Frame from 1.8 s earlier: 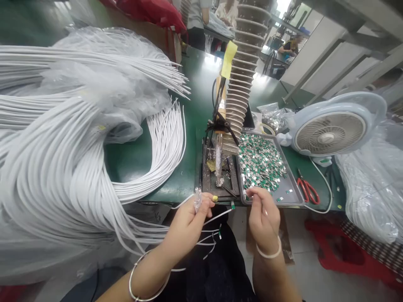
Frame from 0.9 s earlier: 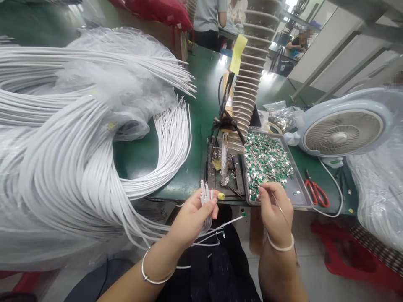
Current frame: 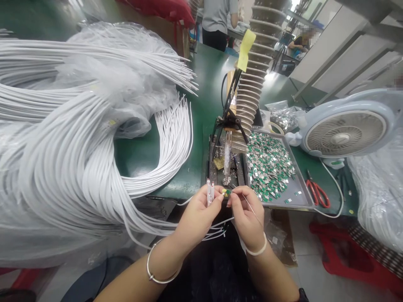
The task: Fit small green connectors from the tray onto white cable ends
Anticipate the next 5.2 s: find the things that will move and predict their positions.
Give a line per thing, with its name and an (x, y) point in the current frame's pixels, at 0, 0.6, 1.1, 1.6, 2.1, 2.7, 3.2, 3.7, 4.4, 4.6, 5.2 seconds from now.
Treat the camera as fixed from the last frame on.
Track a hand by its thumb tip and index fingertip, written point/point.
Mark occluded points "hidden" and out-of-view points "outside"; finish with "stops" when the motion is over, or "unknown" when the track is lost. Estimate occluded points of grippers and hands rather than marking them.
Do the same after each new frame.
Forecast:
bunch of white cables: (210, 194) (209, 195) (206, 190) (209, 187) (210, 187) (209, 188) (211, 196) (210, 194) (210, 186) stops
thin solder wire: (251, 207) (251, 208) (247, 201) (245, 207) (245, 208) (246, 209) (250, 215) (246, 214) (247, 202) stops
small green connector: (227, 193) (227, 194) (224, 188) (227, 185) (229, 184) (229, 185) (228, 198) (226, 191) (227, 183) stops
left hand: (225, 194)/(225, 195) (224, 197)/(223, 202) (221, 191)/(219, 193) (222, 188)/(221, 193) (223, 188)/(222, 192) (223, 188)/(223, 191) (225, 197)/(223, 202) (225, 196)/(221, 202) (223, 190)/(221, 194) stops
right hand: (232, 196)/(230, 196) (233, 195)/(229, 198) (243, 204)/(245, 191) (236, 201)/(230, 195) (235, 199)/(231, 192) (235, 200)/(230, 193) (235, 199)/(228, 198) (237, 203)/(232, 191) (239, 196)/(232, 194) stops

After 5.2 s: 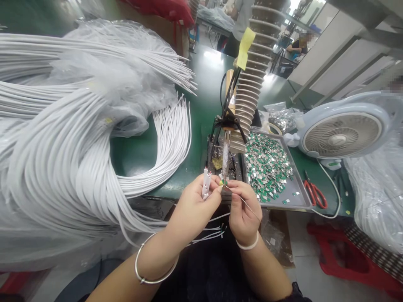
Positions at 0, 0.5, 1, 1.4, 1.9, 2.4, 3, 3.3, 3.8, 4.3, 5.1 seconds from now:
bunch of white cables: (206, 185) (209, 200) (208, 197) (207, 195) (205, 196) (205, 193) (208, 195) (208, 194) (207, 197) (206, 192) (208, 188)
thin solder wire: (244, 200) (248, 215) (280, 205) (279, 200) (279, 201) (279, 200) (266, 210) (252, 213) (247, 213) (247, 216) (242, 211)
small green connector: (224, 181) (227, 200) (238, 206) (247, 211) (247, 215) (248, 219) (247, 227) hidden hidden hidden hidden
small green connector: hidden hidden hidden hidden hidden (260, 178) (242, 191) (229, 195) (224, 194) (224, 189) (226, 185)
left hand: (220, 188)/(219, 192) (220, 197)/(224, 205) unknown
right hand: (235, 195)/(228, 193) (236, 204)/(229, 202) (264, 187)/(259, 182) (261, 183)/(256, 183) (261, 182)/(257, 186) (262, 181)/(258, 182) (249, 196)/(245, 198) (236, 201)/(232, 201) (233, 201)/(228, 199) (241, 208)/(240, 197) (233, 199)/(227, 192)

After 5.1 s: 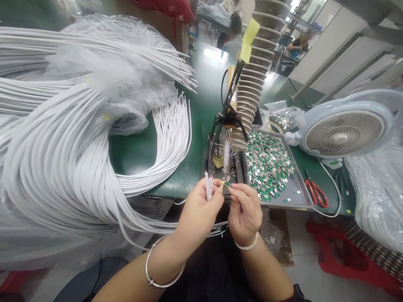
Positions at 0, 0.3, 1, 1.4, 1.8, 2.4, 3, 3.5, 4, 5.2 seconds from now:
thin solder wire: (243, 210) (243, 210) (243, 211) (248, 211) (246, 212) (252, 203) (246, 201) (244, 201) (247, 207) (246, 206)
left hand: (221, 187)/(222, 186) (221, 186)/(222, 185) (221, 187)/(222, 185) (222, 192)/(223, 195) (221, 193)/(224, 195) (220, 192)/(220, 197) (221, 186)/(221, 191) stops
right hand: (234, 198)/(228, 191) (234, 196)/(228, 190) (233, 197)/(228, 190) (237, 197)/(230, 190) (234, 194)/(226, 193) (243, 198)/(240, 189) (236, 195)/(231, 189) (236, 193)/(229, 189) (236, 197)/(229, 193) (235, 191)/(229, 188)

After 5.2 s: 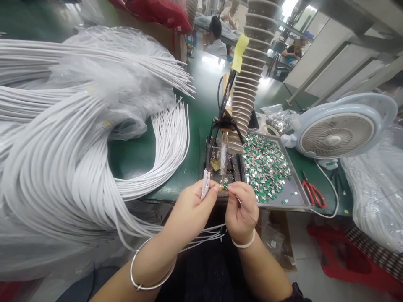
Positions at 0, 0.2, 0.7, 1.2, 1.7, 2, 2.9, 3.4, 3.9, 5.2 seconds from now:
bunch of white cables: (205, 185) (205, 185) (204, 192) (193, 201) (198, 202) (198, 201) (207, 197) (208, 199) (206, 197) (207, 187)
thin solder wire: (243, 207) (243, 207) (244, 212) (268, 221) (279, 195) (277, 191) (253, 208) (248, 209) (248, 213) (242, 212)
small green connector: (224, 185) (224, 185) (223, 192) (233, 196) (245, 203) (245, 202) hidden hidden hidden hidden
small green connector: hidden hidden hidden hidden hidden hidden (230, 196) (226, 195) (225, 196) (226, 186)
left hand: (219, 186)/(220, 195) (219, 186)/(220, 194) (217, 191)/(220, 200) (208, 195)/(215, 204) (210, 197)/(214, 198) (212, 197)/(214, 198) (220, 196)/(220, 198) (221, 198)/(223, 197) (220, 196)/(220, 197) (221, 189)/(220, 188)
right hand: (232, 193)/(226, 190) (232, 193)/(225, 190) (233, 203)/(225, 199) (270, 202)/(258, 202) (261, 184)/(257, 182) (258, 182)/(252, 180) (238, 199)/(232, 196) (232, 200)/(228, 198) (236, 205)/(230, 197) (234, 202)/(228, 194)

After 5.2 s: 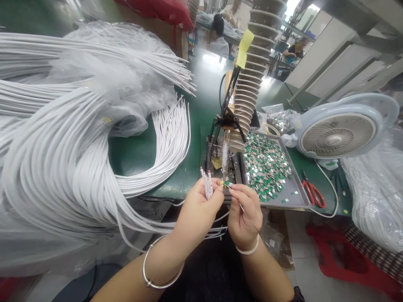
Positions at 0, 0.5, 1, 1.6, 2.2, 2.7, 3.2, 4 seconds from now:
left hand: (223, 187)/(221, 186) (223, 185)/(222, 186) (225, 189)/(221, 187) (224, 187)/(221, 187) (220, 191)/(219, 196) (221, 194)/(222, 201) (221, 189)/(219, 195) (220, 187)/(218, 190)

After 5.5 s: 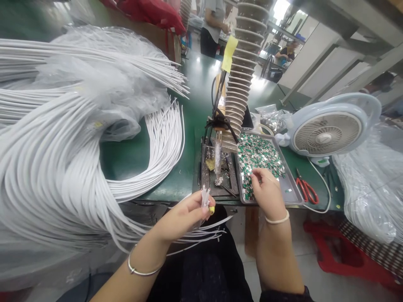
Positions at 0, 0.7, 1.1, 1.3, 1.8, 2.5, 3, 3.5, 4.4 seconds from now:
bunch of white cables: (205, 199) (203, 197) (203, 196) (205, 195) (203, 197) (200, 192) (201, 189) (201, 186) (200, 192)
thin solder wire: (271, 187) (271, 185) (260, 195) (247, 204) (243, 203) (247, 209) (240, 209) (239, 207) (242, 211)
small green connector: hidden (250, 171) (241, 182) (224, 194) (220, 195) (218, 189) (220, 185) (220, 183) (220, 190)
left hand: (211, 207)/(212, 208) (213, 200)/(214, 202) (216, 197)/(213, 198) (216, 194)/(219, 197) (216, 196)/(218, 197) (216, 191)/(216, 192) (218, 187)/(217, 192) (215, 186)/(216, 192) (216, 191)/(216, 195)
right hand: (253, 174)/(250, 173) (254, 173)/(249, 173) (245, 188)/(238, 184) (232, 197)/(224, 193) (227, 196)/(222, 197) (238, 204)/(236, 190) (231, 202)/(224, 195) (230, 200)/(222, 192) (233, 200)/(225, 190)

